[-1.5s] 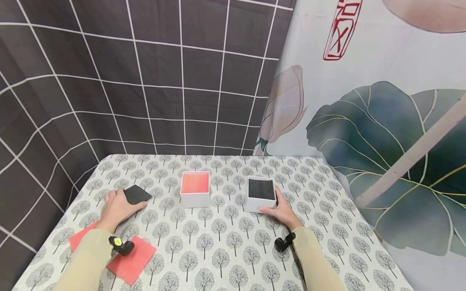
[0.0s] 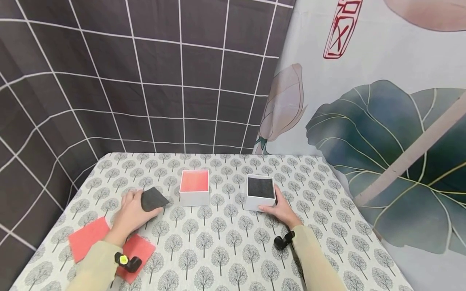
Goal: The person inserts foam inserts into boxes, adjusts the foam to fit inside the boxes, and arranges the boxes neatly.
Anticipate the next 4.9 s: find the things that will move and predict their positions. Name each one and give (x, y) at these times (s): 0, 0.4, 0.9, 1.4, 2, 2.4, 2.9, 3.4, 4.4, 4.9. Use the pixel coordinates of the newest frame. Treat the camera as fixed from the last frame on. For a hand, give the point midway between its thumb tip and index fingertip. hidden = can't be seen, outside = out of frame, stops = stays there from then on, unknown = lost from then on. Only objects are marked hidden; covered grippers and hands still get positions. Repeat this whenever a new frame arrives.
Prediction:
black foam sheet: (154, 199) (158, 205) (170, 213) (180, 217) (195, 221) (204, 221) (213, 218) (221, 214) (233, 199) (240, 193)
left hand: (154, 201) (159, 206) (172, 214) (184, 218) (199, 223) (209, 222) (217, 220) (225, 216) (237, 200) (245, 193)

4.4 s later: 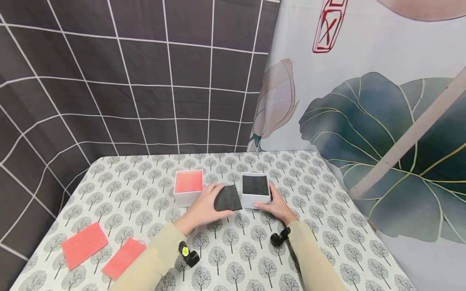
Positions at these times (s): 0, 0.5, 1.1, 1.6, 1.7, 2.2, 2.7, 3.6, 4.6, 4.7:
black foam sheet: (227, 198) (235, 191) (243, 187) (252, 186) stops
left hand: (232, 199) (239, 192) (247, 188) (256, 186) (257, 185) (261, 184) (263, 183) (262, 183) (247, 180) (248, 181)

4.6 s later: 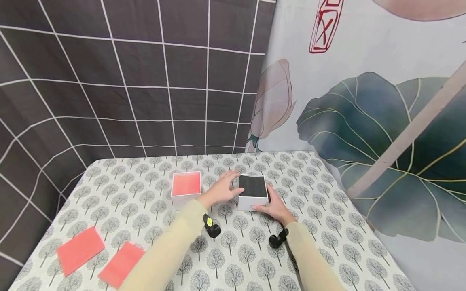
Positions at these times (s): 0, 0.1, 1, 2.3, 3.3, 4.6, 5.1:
red foam sheet: (122, 264) (122, 264) (122, 264) (122, 264) (122, 264) (133, 259) (130, 260)
left hand: (245, 181) (246, 182) (246, 181) (234, 192) (202, 215) (139, 255) (133, 260)
right hand: (258, 196) (259, 196) (259, 196) (263, 194) (273, 202) (215, 207) (209, 198)

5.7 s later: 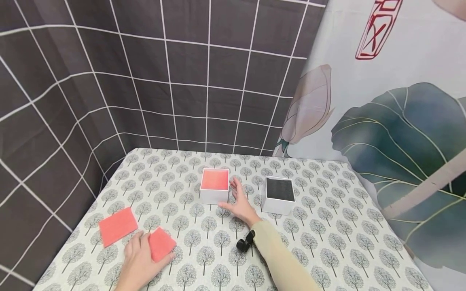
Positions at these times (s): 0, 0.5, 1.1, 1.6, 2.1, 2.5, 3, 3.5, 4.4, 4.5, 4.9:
red foam sheet: (160, 245) (163, 244) (169, 234) (174, 222) (177, 211) (182, 201) (197, 191) (209, 184) (215, 181) stops
left hand: (163, 244) (164, 243) (172, 231) (179, 222) (183, 210) (189, 200) (202, 191) (214, 185) (220, 182) stops
right hand: (229, 191) (224, 187) (222, 188) stops

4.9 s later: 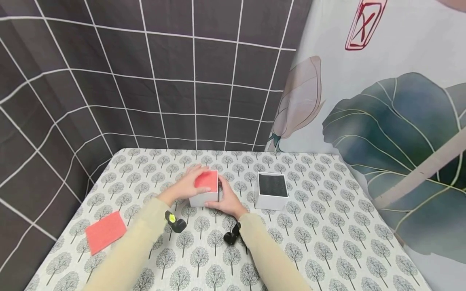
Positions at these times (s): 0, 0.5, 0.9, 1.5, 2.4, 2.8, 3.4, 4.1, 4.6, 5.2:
left hand: (212, 180) (198, 175) (194, 177) (196, 177) (202, 177) (211, 179) (219, 181) (219, 181) (218, 182) (205, 183)

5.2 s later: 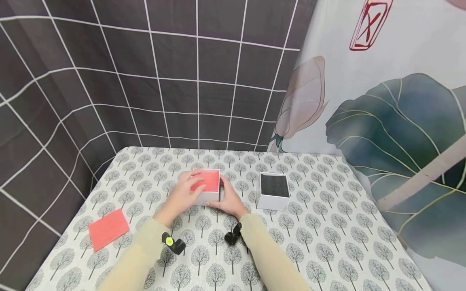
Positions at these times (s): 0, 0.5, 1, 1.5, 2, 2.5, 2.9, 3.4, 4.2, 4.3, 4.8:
red foam sheet: (108, 229) (108, 229) (108, 229) (108, 229) (108, 229) (111, 228) (110, 228) (114, 228) (125, 219) (128, 216) (141, 214)
left hand: (207, 182) (192, 184) (171, 191) (146, 202) (130, 216) (116, 227) (113, 229) (114, 227) (125, 220) (128, 220) (140, 216)

